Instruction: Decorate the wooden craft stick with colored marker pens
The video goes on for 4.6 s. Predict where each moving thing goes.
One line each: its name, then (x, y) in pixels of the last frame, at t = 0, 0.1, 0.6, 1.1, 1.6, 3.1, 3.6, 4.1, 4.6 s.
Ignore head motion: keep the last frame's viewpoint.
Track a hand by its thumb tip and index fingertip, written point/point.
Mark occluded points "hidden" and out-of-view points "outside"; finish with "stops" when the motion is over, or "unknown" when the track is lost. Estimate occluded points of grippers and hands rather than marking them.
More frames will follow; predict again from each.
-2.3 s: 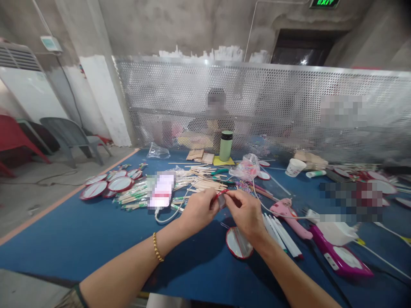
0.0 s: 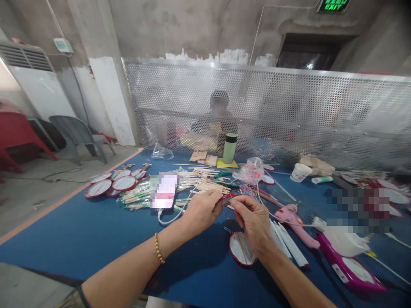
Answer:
red-rimmed white disc: (227, 198) (225, 199) (225, 199) (225, 200) (226, 202) (228, 197) (227, 195) (226, 201) (226, 207)

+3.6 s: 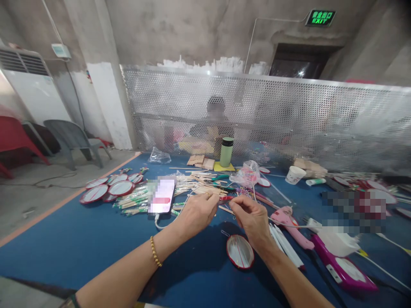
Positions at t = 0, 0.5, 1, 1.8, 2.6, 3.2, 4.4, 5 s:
red-rimmed white disc: (224, 198) (223, 205) (223, 210) (223, 211) (220, 201) (216, 201) (212, 219) (212, 219)
left hand: (214, 201)/(215, 206) (217, 203)/(213, 210) (219, 208)/(212, 214) (220, 206)/(213, 214) (215, 199)/(211, 206) (210, 200)/(208, 205) (231, 239)/(233, 246) (227, 185)/(230, 193)
right hand: (229, 201)/(230, 210) (228, 200)/(225, 207) (227, 202)/(223, 209) (226, 203)/(225, 213) (227, 206)/(227, 212) (243, 193)/(244, 199) (251, 244)/(246, 247) (230, 257)/(239, 235)

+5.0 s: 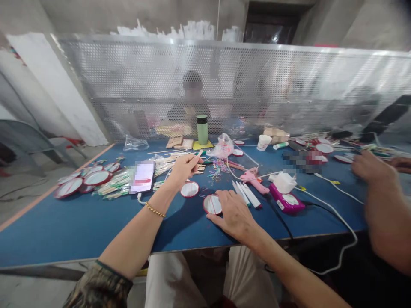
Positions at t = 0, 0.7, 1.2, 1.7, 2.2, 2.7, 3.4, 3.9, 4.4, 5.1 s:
red-rimmed white disc: (189, 189) (191, 194) (193, 188) (194, 196) (198, 199) (204, 198) (198, 193) (183, 192) stops
red-rimmed white disc: (213, 204) (215, 200) (215, 199) (199, 183) (186, 170) (175, 158) stops
wooden craft stick: hidden hidden hidden hidden hidden hidden hidden (198, 174) (194, 174) (198, 187)
left hand: (200, 158)/(203, 165) (204, 188)/(199, 181) (195, 200)/(194, 182) (196, 209)/(194, 193) (203, 213)/(199, 194) (208, 208)/(202, 194) (206, 204)/(202, 187) (200, 175)/(204, 177) (199, 171)/(199, 177) (203, 179)/(205, 182)
right hand: (209, 214)/(215, 197) (212, 204)/(216, 192) (211, 205)/(215, 190) (194, 161)/(204, 158) (171, 156)/(173, 152) (230, 156)/(230, 160) (212, 165)/(210, 168) (233, 161)/(233, 166) (239, 191)/(242, 193) (227, 190)/(228, 183)

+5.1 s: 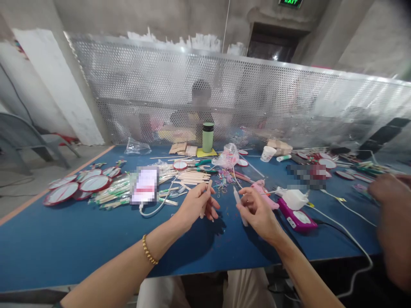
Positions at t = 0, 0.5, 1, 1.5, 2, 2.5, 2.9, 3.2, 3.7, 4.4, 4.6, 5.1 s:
wooden craft stick: (206, 198) (213, 203) (211, 202) (212, 207) (217, 209) (214, 210) (218, 216) (223, 226) (221, 223) stops
white marker with pale end: (240, 207) (292, 190) (246, 215) (238, 218) (238, 218) hidden hidden hidden hidden hidden hidden hidden
white marker with red end: (261, 210) (261, 210) (257, 211) (252, 211) (246, 212) (242, 203) (245, 204) (245, 209) (251, 214) (246, 213) stops
left hand: (212, 190)/(213, 193) (220, 196)/(216, 197) (217, 195)/(215, 196) (223, 199)/(216, 199) (225, 204)/(220, 200) (224, 194)/(221, 199) (228, 200)/(222, 206) (233, 207)/(229, 214) (231, 205)/(227, 213) stops
right hand: (236, 203)/(237, 196) (272, 194)/(268, 182) (252, 208)/(244, 206) (267, 213)/(259, 204) (246, 215)/(240, 212) (235, 190)/(231, 189) (228, 193)/(229, 195) (230, 198)/(229, 202) (233, 201)/(231, 205) (230, 200)/(228, 205) stops

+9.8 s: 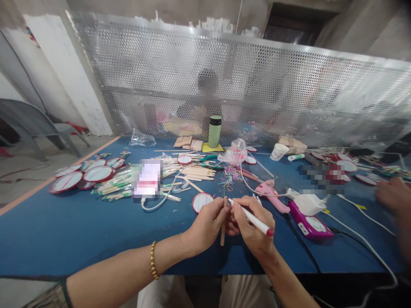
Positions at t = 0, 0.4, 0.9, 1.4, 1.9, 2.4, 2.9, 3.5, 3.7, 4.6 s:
wooden craft stick: (223, 222) (224, 222) (224, 222) (225, 221) (225, 219) (225, 220) (226, 219) (222, 207) (231, 206) (236, 216)
white marker with red end: (252, 217) (252, 219) (253, 217) (251, 216) (250, 218) (249, 215) (245, 214) (268, 203) (277, 197) (267, 214)
left hand: (238, 204)/(229, 214) (237, 204)/(229, 213) (238, 205)/(229, 213) (238, 205)/(231, 213) (239, 204)/(230, 212) (239, 206)/(230, 213) (244, 209)/(232, 213) (239, 192)/(233, 199) (240, 195)/(241, 198) (250, 201)/(243, 204)
right hand: (236, 203)/(231, 207) (236, 203)/(231, 207) (235, 202)/(230, 207) (237, 202)/(233, 206) (236, 203)/(232, 207) (236, 202)/(232, 205) (238, 201)/(231, 204) (255, 192)/(247, 191) (266, 186)/(253, 190) (256, 201)/(250, 201)

